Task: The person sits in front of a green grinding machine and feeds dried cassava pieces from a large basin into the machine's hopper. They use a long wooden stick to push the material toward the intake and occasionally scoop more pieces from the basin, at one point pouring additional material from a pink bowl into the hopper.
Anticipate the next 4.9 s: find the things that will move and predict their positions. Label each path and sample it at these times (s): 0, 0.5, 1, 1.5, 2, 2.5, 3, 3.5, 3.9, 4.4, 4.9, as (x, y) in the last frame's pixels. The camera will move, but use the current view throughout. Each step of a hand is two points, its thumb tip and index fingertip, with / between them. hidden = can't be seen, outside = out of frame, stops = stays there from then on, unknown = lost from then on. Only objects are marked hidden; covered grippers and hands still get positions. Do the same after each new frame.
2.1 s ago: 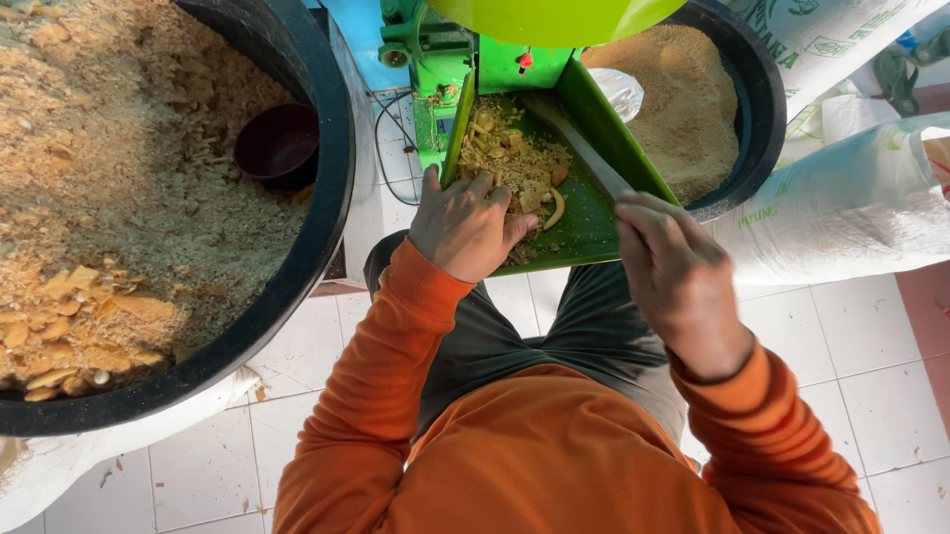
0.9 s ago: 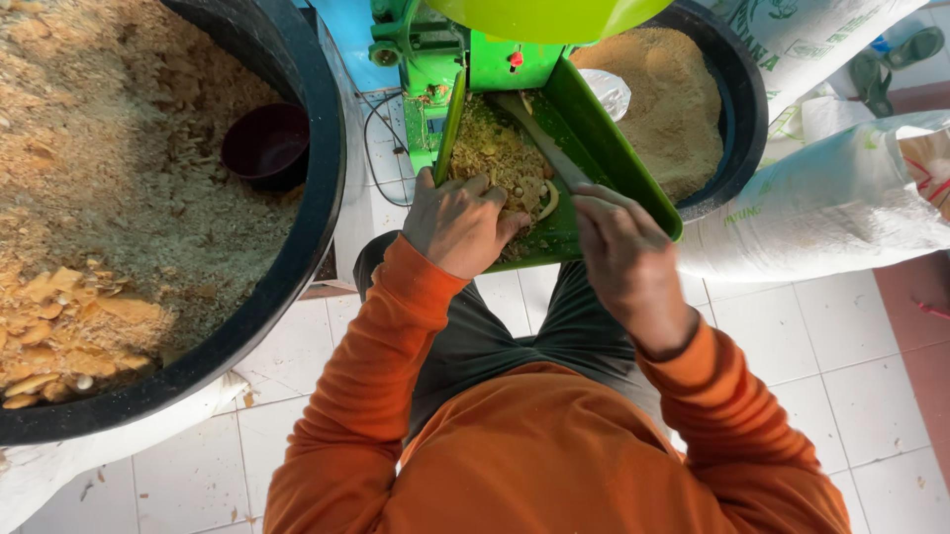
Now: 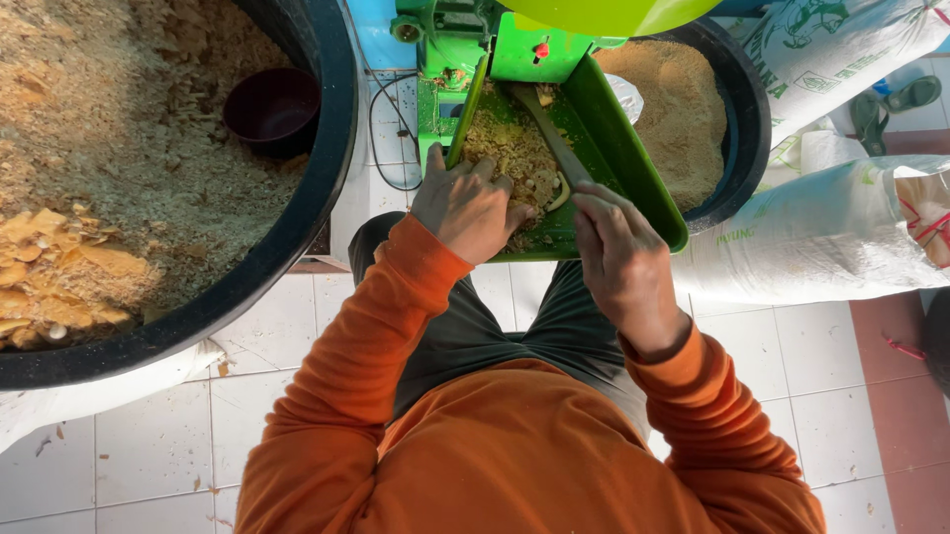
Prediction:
long wooden spatula: (561, 151) (676, 200) (612, 158) (572, 172) (567, 169) (645, 182) (656, 171) (637, 174) (608, 156) (621, 155) (647, 162)
left hand: (528, 211)/(493, 199) (526, 168)/(495, 158) (501, 192)/(497, 174) (483, 207)/(495, 191) (479, 201)/(482, 197) (467, 192)/(493, 171) (485, 139)/(506, 120) (483, 125)/(496, 119) (487, 146)/(498, 126) (484, 123)/(497, 114) (481, 127)/(479, 138)
right hand: (576, 215)/(581, 200) (764, 268)/(768, 256) (638, 218)/(641, 208) (618, 261)/(628, 246) (590, 245)/(599, 229) (696, 247)/(704, 229) (703, 242)/(713, 229) (665, 235)/(673, 222) (616, 218)/(627, 205) (639, 223)/(649, 205) (674, 235)/(682, 220)

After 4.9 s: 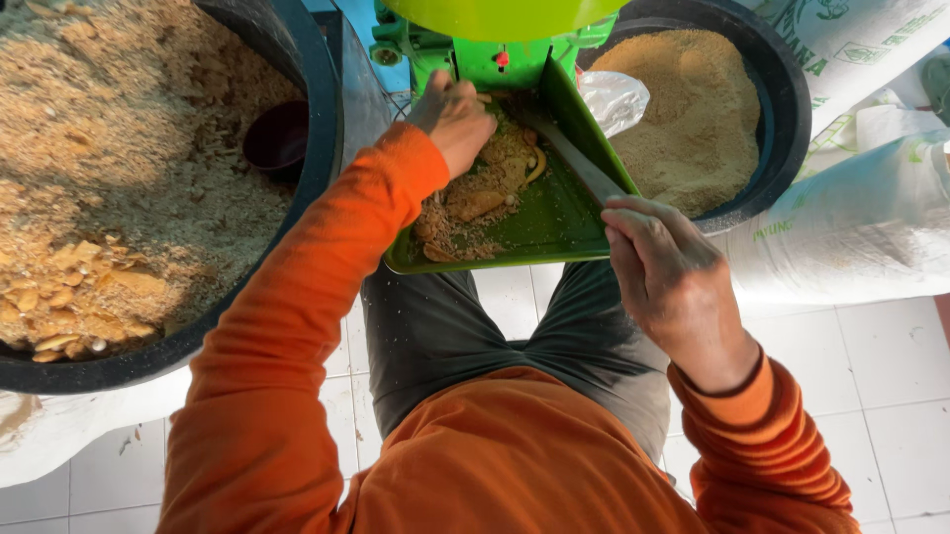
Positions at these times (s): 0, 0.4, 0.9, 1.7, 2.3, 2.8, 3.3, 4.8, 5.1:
long wooden spatula: (576, 160) (564, 156) (600, 193) (535, 179) (513, 194) (479, 200) (516, 178) (493, 179) (499, 169)
left hand: (459, 138)/(458, 148) (465, 185)/(454, 181) (458, 173)/(461, 178) (430, 194)/(427, 201) (438, 190)/(443, 193) (436, 192)/(439, 195) (454, 184)/(457, 178) (316, 220)/(316, 196) (298, 239)/(291, 214)
right hand: (614, 233)/(616, 217) (593, 216)/(598, 198) (660, 262)/(660, 237) (566, 249)/(569, 235) (560, 277)/(563, 262) (500, 265)/(498, 245) (554, 244)/(552, 222) (533, 248)/(535, 240) (547, 251)/(544, 234)

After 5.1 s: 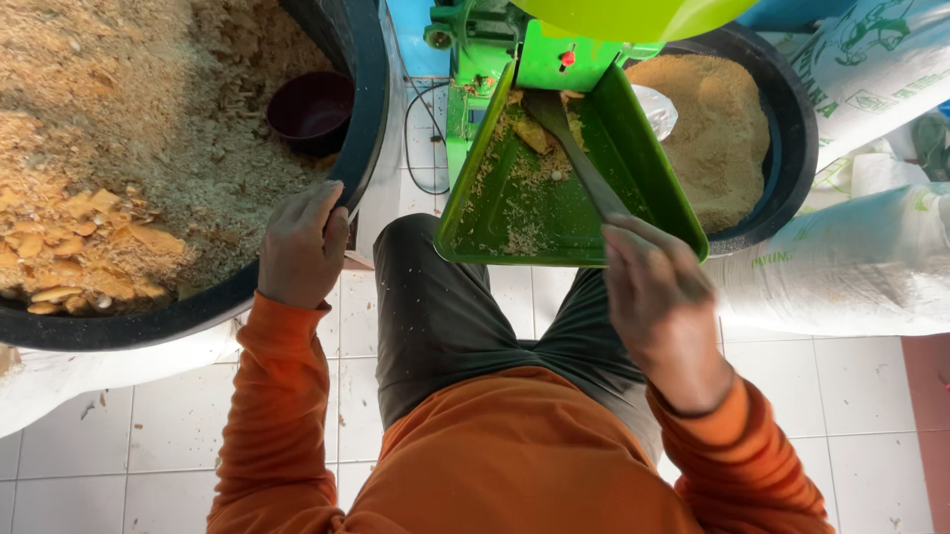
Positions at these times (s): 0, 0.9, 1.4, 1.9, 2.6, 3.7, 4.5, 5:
long wooden spatula: (582, 165) (564, 169) (553, 173) (564, 183) (616, 173) (607, 168) (606, 149) (621, 164)
left hand: (338, 213)/(334, 186) (325, 214)/(309, 187) (326, 213)/(309, 188) (325, 210)/(309, 188) (353, 197)/(342, 169) (450, 175)/(464, 148) (309, 119)/(292, 95) (272, 94)/(257, 95)
right hand: (618, 252)/(623, 235) (599, 263)/(606, 248) (575, 248)/(580, 230) (597, 269)/(615, 251) (651, 230)/(657, 209) (631, 228)/(635, 202) (631, 201)/(633, 183) (684, 240)/(688, 225)

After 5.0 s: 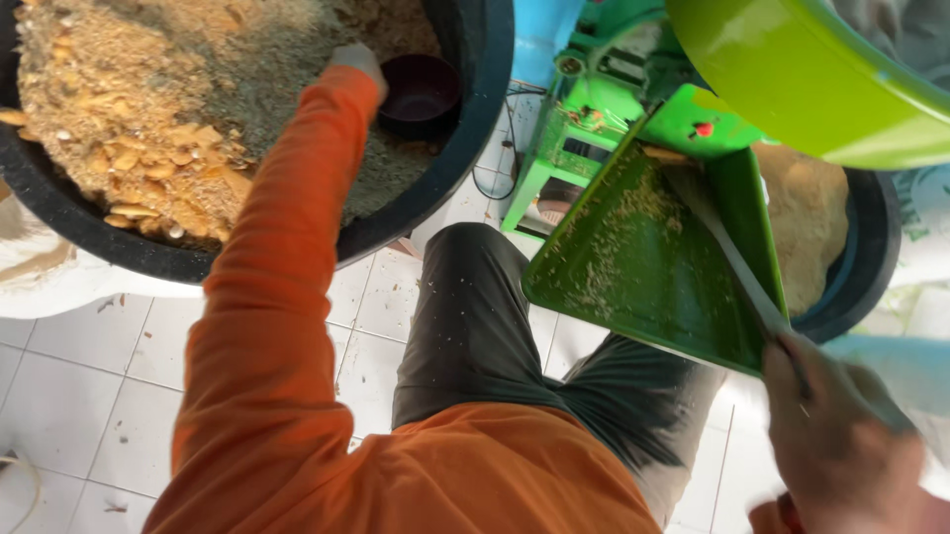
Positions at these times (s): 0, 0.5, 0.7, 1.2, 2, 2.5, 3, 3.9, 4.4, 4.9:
long wooden spatula: (733, 257) (733, 266) (732, 271) (741, 273) (739, 243) (744, 257) (735, 248) (807, 319) (830, 352) (853, 394)
pink bowl with dark exterior: (419, 93) (419, 93) (413, 73) (428, 8) (416, 118) (375, 110) (381, 39) (651, 194) (715, 219) (730, 253)
left hand: (386, 69)/(370, 66) (398, 86)/(385, 77) (392, 64)/(379, 53) (422, 32)/(417, 20) (397, 111)/(401, 86) (344, 63)/(338, 44) (335, 51)/(342, 45) (643, 168)/(654, 110) (702, 264)/(734, 173) (698, 282)/(767, 240)
right hand: (781, 359)/(789, 344) (807, 398)/(813, 383) (797, 392)/(811, 378) (790, 394)/(805, 380) (800, 387)/(807, 383) (807, 390)/(819, 381) (796, 389)/(807, 379) (885, 463)/(868, 439) (909, 477)/(910, 454) (904, 495)/(918, 484)

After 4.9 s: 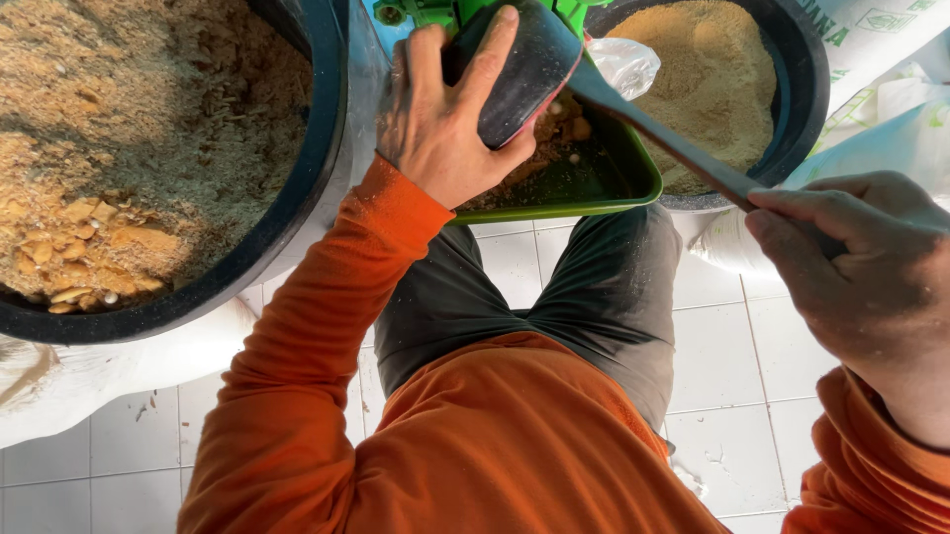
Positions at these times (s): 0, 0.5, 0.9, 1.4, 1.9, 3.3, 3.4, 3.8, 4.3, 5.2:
long wooden spatula: (675, 145) (687, 151) (624, 125) (585, 108) (551, 105) (600, 108) (582, 120) (548, 110) (548, 125) (550, 119)
pink bowl with dark exterior: (520, 71) (505, 75) (387, 71) (223, 113) (241, 119) (286, 102) stops
left hand: (519, 120)/(504, 25) (492, 137)/(468, 49) (369, 104)/(275, 46) (177, 96)/(192, 110) (204, 59)/(200, 72) (466, 129)/(464, 131) (464, 128)/(457, 132) (448, 140)/(466, 134) (447, 142)/(450, 147) (444, 142)/(461, 139)
right hand: (756, 216)/(767, 201) (740, 210)/(795, 183) (648, 166)/(699, 153) (620, 151)/(660, 152) (577, 175)/(609, 173) (640, 160)/(679, 155) (621, 168)/(660, 167) (574, 177)/(605, 171) (579, 177)/(603, 179) (585, 192)/(613, 186)

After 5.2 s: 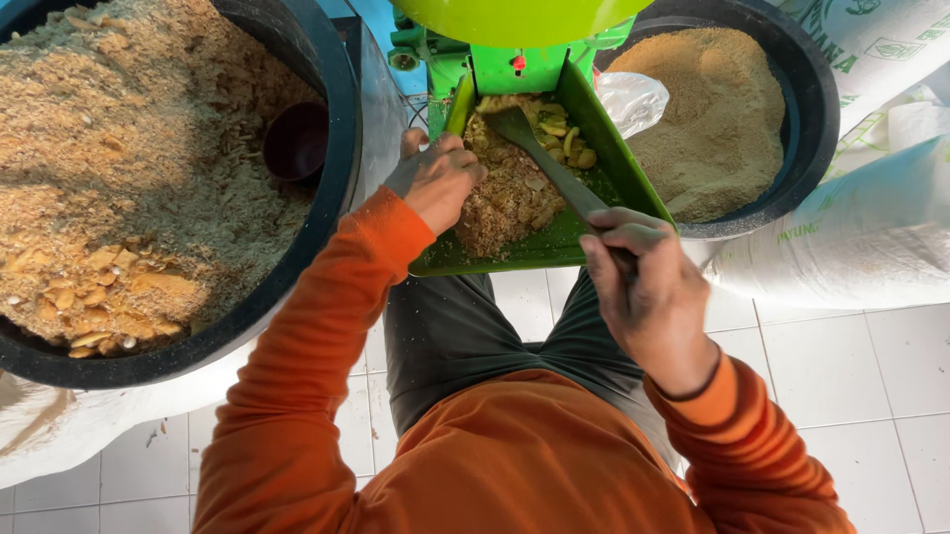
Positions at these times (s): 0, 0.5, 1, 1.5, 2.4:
long wooden spatula: (561, 178) (534, 187) (531, 188) (605, 180) (544, 196)
left hand: (453, 182)/(470, 179) (460, 186)/(477, 185) (458, 187)/(473, 189) (461, 195)/(482, 193) (467, 201)/(470, 205)
right hand: (599, 252)/(627, 248) (562, 250)/(590, 254) (546, 247)/(571, 248) (660, 240)/(692, 245) (588, 247)/(617, 247)

